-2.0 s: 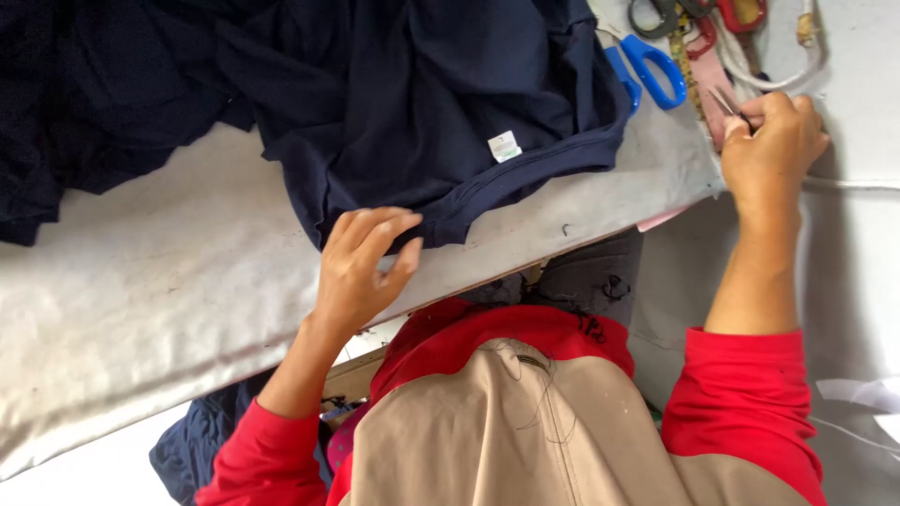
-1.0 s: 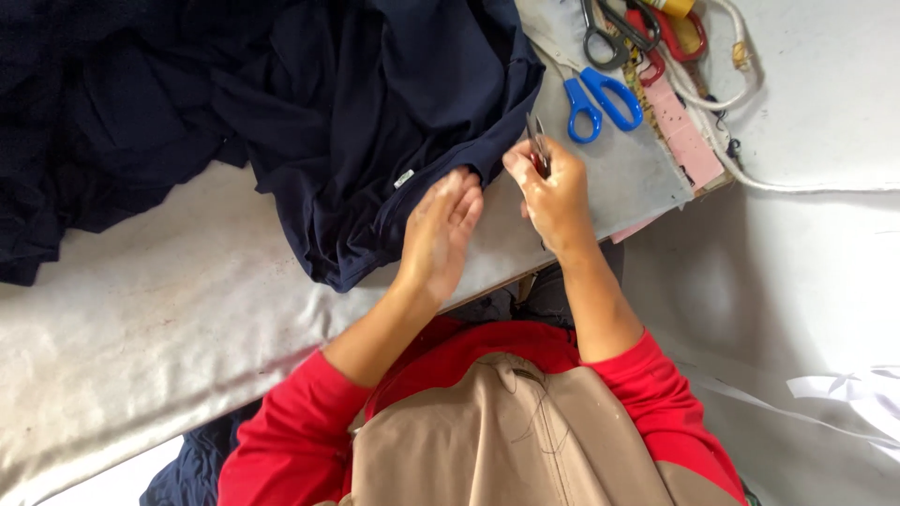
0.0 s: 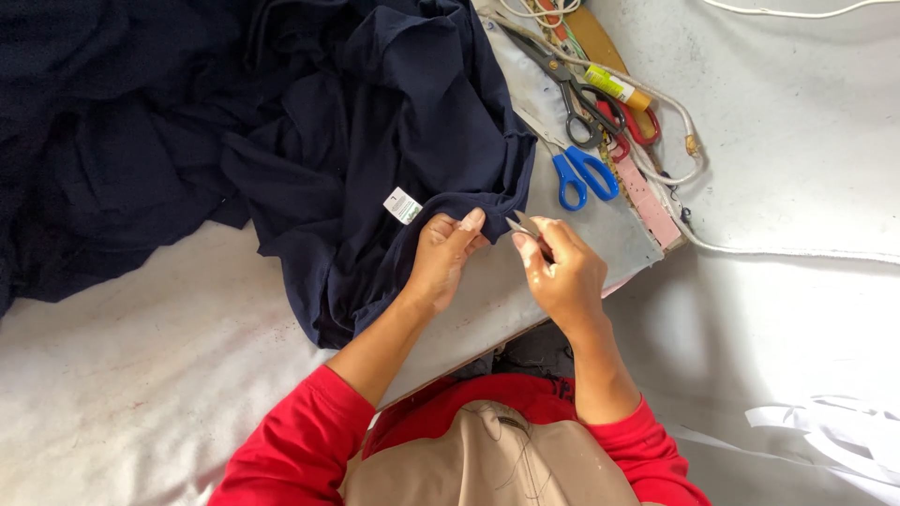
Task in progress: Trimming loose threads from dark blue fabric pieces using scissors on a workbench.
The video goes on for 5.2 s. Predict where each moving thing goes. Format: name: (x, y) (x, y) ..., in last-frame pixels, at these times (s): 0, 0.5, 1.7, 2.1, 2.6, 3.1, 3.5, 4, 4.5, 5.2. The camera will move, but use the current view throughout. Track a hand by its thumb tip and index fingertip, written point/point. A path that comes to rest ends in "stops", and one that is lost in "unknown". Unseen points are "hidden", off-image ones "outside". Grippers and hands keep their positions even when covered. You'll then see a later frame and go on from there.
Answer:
navy blue long-sleeved shirt: (387, 169) (392, 172) (388, 158) (398, 143) (395, 167) (395, 194) (395, 194) (400, 187) stops
small red and black thread snips: (534, 236) (531, 233) (528, 220) (501, 230) (453, 199) (463, 252) (472, 295) (485, 359) (482, 313) (463, 357)
left hand: (479, 214)/(477, 221) (479, 222)/(481, 225) (432, 182)/(458, 173) (323, 139)/(383, 134) (335, 150)/(377, 149) (356, 246)/(364, 218) (299, 199)/(304, 180) (436, 304)/(443, 288) stops
right hand: (515, 237)/(529, 225) (515, 232)/(524, 232) (491, 230)/(500, 215) (500, 241)/(503, 231) (431, 207)/(460, 222) (497, 311)/(497, 303) (450, 299)/(447, 282) (459, 368)/(453, 363) (468, 318)/(480, 304) (440, 371)/(440, 369)

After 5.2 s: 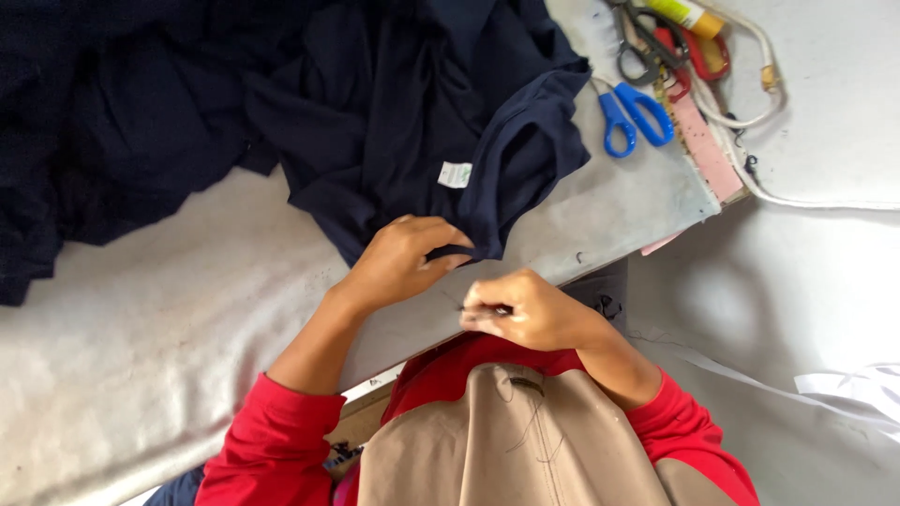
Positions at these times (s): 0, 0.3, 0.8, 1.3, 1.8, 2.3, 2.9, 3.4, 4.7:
navy blue long-sleeved shirt: (429, 126) (284, 139) (303, 111) (216, 123) (288, 129) (427, 166) (420, 99) (479, 111) (470, 89)
small red and black thread snips: (489, 309) (615, 212) (600, 196) (584, 179) (638, 178) (603, 274) (602, 235) (601, 201) (542, 251)
blue-handled scissors: (617, 97) (617, 97) (639, 93) stops
left hand: (464, 262)/(469, 244) (224, 318)/(231, 283) (276, 224)/(164, 144) (34, 304)/outside (219, 247)/(169, 254) (487, 62)/(483, 21) (479, 236)/(463, 226) (389, 212)/(385, 199) (502, 227)/(536, 225)
right hand: (465, 322)/(466, 320) (597, 208)/(568, 218) (632, 91)/(646, 70) (555, 202)/(560, 205) (605, 189)/(618, 201) (568, 281)/(576, 282) (482, 181)/(491, 177) (574, 191)/(578, 194) (528, 240)/(532, 246)

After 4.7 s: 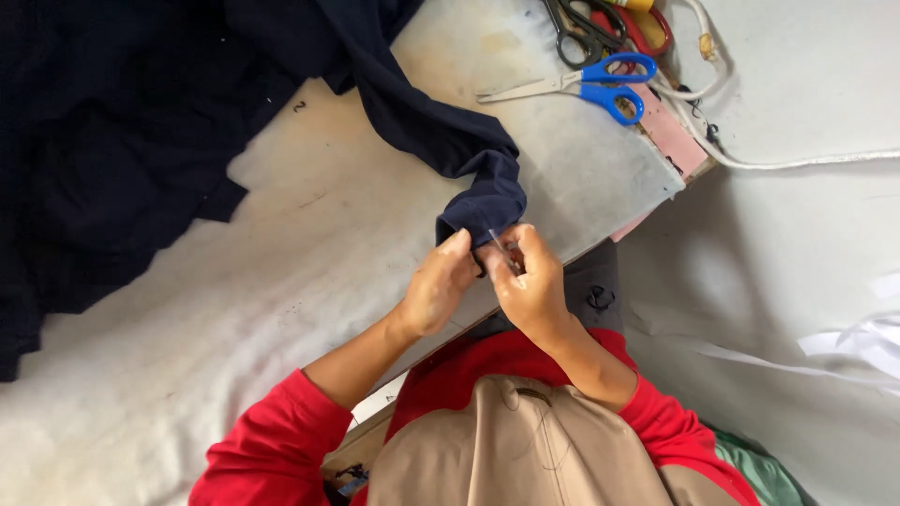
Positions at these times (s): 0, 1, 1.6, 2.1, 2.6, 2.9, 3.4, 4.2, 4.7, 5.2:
navy blue long-sleeved shirt: (408, 105) (420, 122) (407, 98) (391, 98) (390, 81) (367, 60) (377, 19) outside outside (429, 14)
small red and black thread snips: (506, 253) (516, 246) (533, 250) (583, 176) (540, 235) (497, 85) (547, 113) (601, 143) stops
blue-handled scissors: (579, 84) (579, 84) (579, 84) (579, 84) (579, 84) (579, 84) (584, 83) (592, 82) (620, 86) (631, 212)
left hand: (467, 234)/(501, 227) (454, 224)/(469, 220) (444, 147)/(486, 149) (531, 229)/(524, 246) (445, 148)/(468, 148) (485, 180)/(497, 176) (386, 147)/(379, 120) (400, 133)/(430, 112) (424, 146)/(415, 125) (427, 153)/(434, 142)
right hand: (491, 244)/(495, 250) (494, 241)/(494, 249) (498, 244)/(497, 248) (555, 177)/(558, 199) (508, 221)/(518, 239) (469, 91)/(481, 109) outside (636, 87)/(624, 53) (644, 118)/(653, 91) (627, 228)/(626, 208)

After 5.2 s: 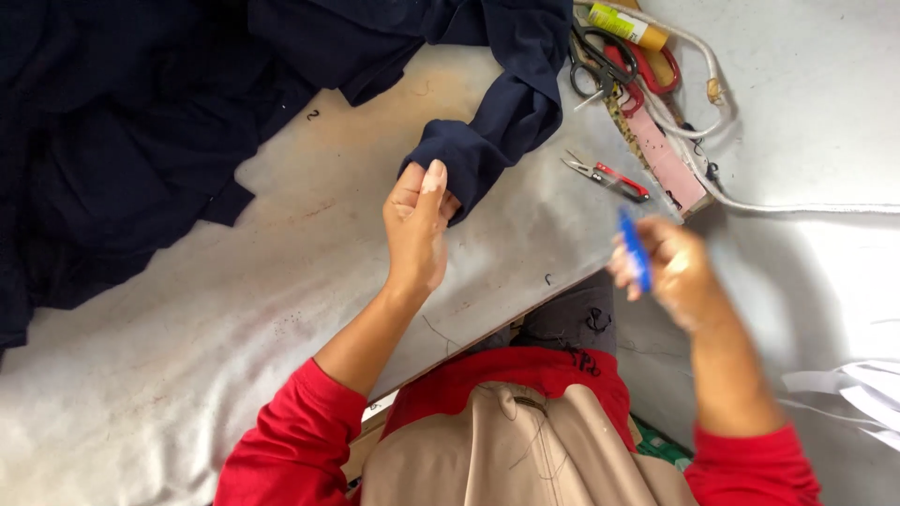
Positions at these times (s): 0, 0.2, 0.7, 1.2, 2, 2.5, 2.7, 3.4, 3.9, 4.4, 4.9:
navy blue long-sleeved shirt: (450, 42) (451, 37) (440, 31) (437, 27) (448, 26) (453, 26) (452, 31) stops
blue-handled scissors: (633, 246) (554, 240) (545, 227) (543, 225) stops
left hand: (438, 175)/(445, 165) (433, 177)/(441, 164) (454, 183)/(447, 150) (462, 195)/(449, 152) (466, 188)/(444, 136) (468, 183)/(457, 144) (468, 185)/(463, 152) (486, 191)/(462, 141) (491, 200)/(466, 142) (476, 191)/(455, 145) (468, 179)/(457, 141)
right hand: (628, 261)/(628, 241) (547, 298)/(576, 265) (559, 272)/(582, 251) (555, 274)/(575, 256) (563, 268)/(581, 255) (557, 272)/(579, 258) (550, 271)/(573, 256) stops

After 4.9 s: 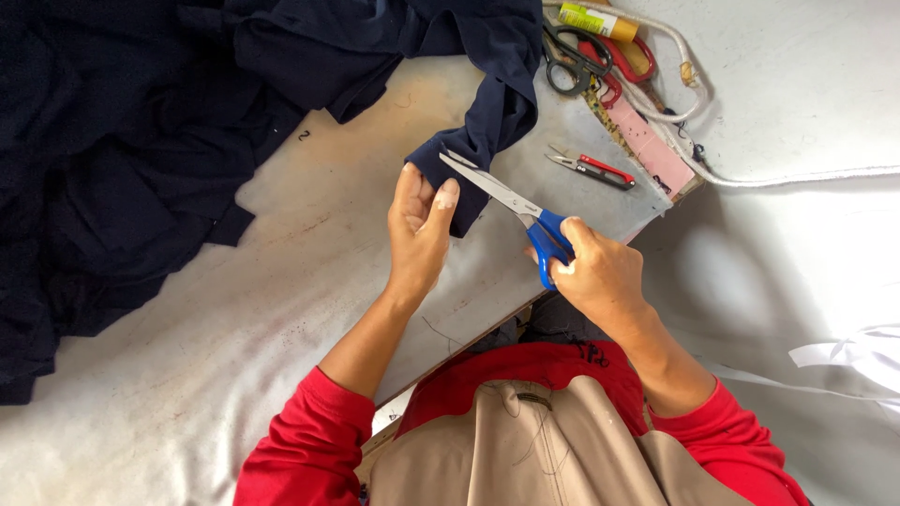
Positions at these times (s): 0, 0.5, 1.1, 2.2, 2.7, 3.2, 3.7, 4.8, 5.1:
navy blue long-sleeved shirt: (422, 42) (425, 44) (429, 38) (419, 33) (422, 34) (418, 36) (423, 35) (417, 23) (395, 27)
blue-handled scissors: (532, 212) (524, 214) (536, 227) (531, 222) (528, 218) (533, 225) (530, 221) (505, 175) (556, 270)
left hand: (451, 179)/(438, 143) (479, 197)/(437, 139) (477, 203)/(459, 160) (482, 206)/(456, 150) (490, 221)/(454, 154) (479, 200)/(457, 150) (498, 207)/(465, 149) (478, 215)/(463, 150) (424, 197)/(410, 126)
right hand: (550, 261)/(564, 245) (525, 261)/(557, 247) (535, 271)/(567, 259) (527, 265)/(560, 257) (543, 266)/(560, 250) (531, 268)/(563, 257) (525, 264)/(559, 255) (489, 231)/(504, 206) (536, 305)/(532, 285)

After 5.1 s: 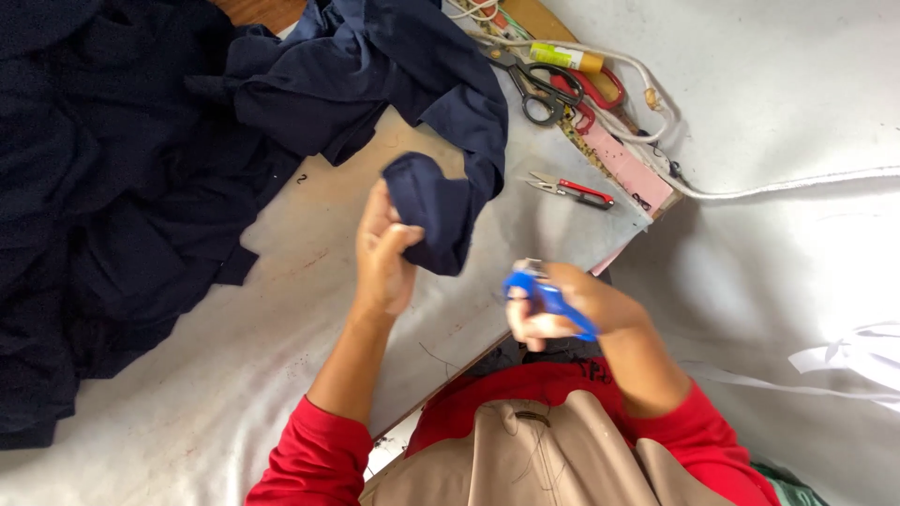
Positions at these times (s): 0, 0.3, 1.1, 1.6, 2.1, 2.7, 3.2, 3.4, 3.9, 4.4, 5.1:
navy blue long-sleeved shirt: (380, 84) (336, 116) (328, 65) (294, 74) (115, 190) (309, 150) (279, 199) (261, 205) (271, 210) (326, 219) (346, 217)
blue-handled scissors: (541, 292) (599, 263) (598, 147) (578, 156) (581, 148) (584, 148) (616, 119) (614, 120) (649, 131) (623, 284) (611, 292)
left hand: (415, 231)/(399, 168) (281, 232)/(251, 183) (305, 54)/(248, 9) outside (80, 55)/(89, 26) (270, 96)/(284, 83) (305, 337)/(281, 308) (167, 307)/(188, 278) (379, 256)/(389, 214) (394, 294)/(378, 295) (415, 308)/(425, 296)
right hand: (525, 327)/(520, 308) (567, 343)/(560, 330) (559, 179)/(564, 180) (566, 170)/(565, 184) (545, 180)/(563, 173) (550, 183)/(566, 176) (572, 149)/(592, 148) (574, 150)/(594, 150) (611, 144)/(620, 147) (587, 300)/(597, 286) (586, 335)/(591, 324)

